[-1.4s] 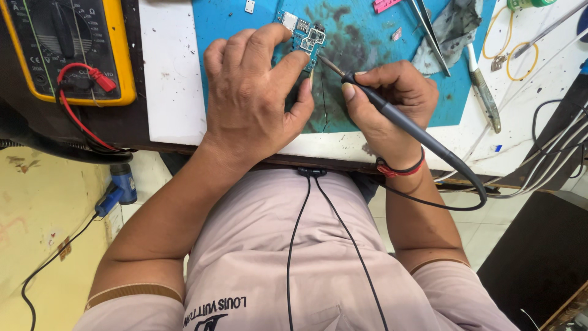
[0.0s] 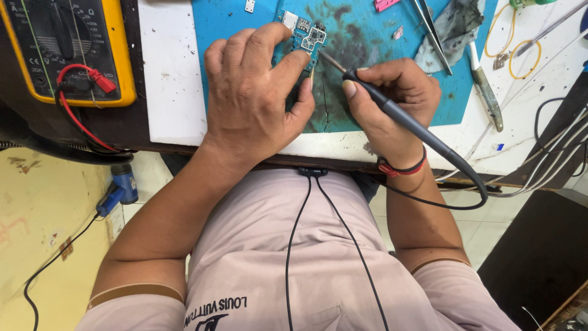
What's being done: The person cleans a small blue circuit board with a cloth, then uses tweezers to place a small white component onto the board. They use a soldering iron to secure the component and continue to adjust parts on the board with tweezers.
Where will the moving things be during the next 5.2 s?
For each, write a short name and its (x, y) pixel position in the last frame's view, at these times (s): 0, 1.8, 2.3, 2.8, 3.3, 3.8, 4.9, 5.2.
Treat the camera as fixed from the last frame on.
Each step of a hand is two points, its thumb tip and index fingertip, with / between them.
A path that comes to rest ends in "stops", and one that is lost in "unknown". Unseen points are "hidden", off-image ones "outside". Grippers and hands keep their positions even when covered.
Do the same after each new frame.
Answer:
small blue circuit board: (305, 41) hidden (305, 38) (305, 38) (306, 37) (311, 43) (314, 53) (314, 53)
soldering iron with dark grey handle: (391, 109) (392, 107) (392, 107) (393, 109) (394, 107) (410, 102) (394, 126) (391, 125)
right hand: (351, 84)/(365, 78) (351, 82)/(365, 75) (351, 81)/(364, 75) (353, 82)/(367, 77) (353, 82)/(366, 79) (375, 71)/(389, 61) (351, 99)/(368, 93) (347, 99)/(364, 92)

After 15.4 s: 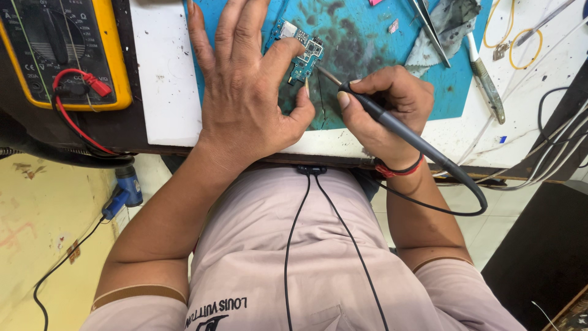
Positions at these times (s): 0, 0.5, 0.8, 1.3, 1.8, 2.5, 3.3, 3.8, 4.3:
soldering iron with dark grey handle: (388, 120) (388, 119) (386, 122) (386, 122) (387, 121) (388, 120) (387, 125) (390, 123) (403, 124)
right hand: (344, 95)/(359, 91) (344, 92)/(360, 88) (341, 96)/(358, 92) (340, 97)/(357, 92) (342, 95)/(357, 91) (344, 94)/(359, 89) (343, 97)/(357, 93) (345, 97)/(360, 93) (359, 93)/(371, 95)

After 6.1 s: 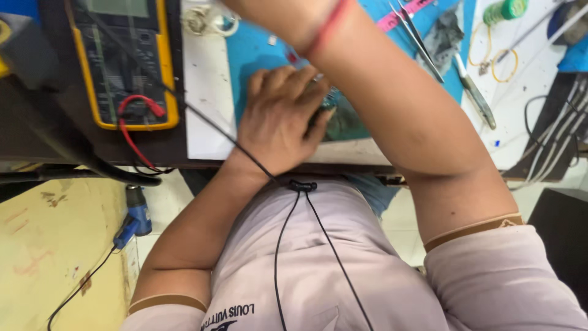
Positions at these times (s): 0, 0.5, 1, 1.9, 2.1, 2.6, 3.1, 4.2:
stained grey cloth: (443, 41) (443, 41) (449, 84) (347, 85) (348, 83) (350, 83) (345, 85) (347, 81)
left hand: (323, 118)/(321, 89) (323, 106)/(312, 67) (321, 114)/(314, 76) (315, 117)/(319, 78) (318, 114)/(319, 77) (317, 109)/(317, 73) stops

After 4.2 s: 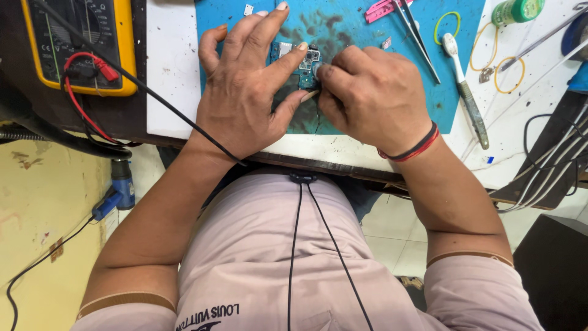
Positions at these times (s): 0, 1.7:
small blue circuit board: (302, 63) (290, 55)
left hand: (299, 99)/(298, 56) (200, 125)/(210, 122)
right hand: (327, 90)/(324, 77) (412, 15)/(429, 11)

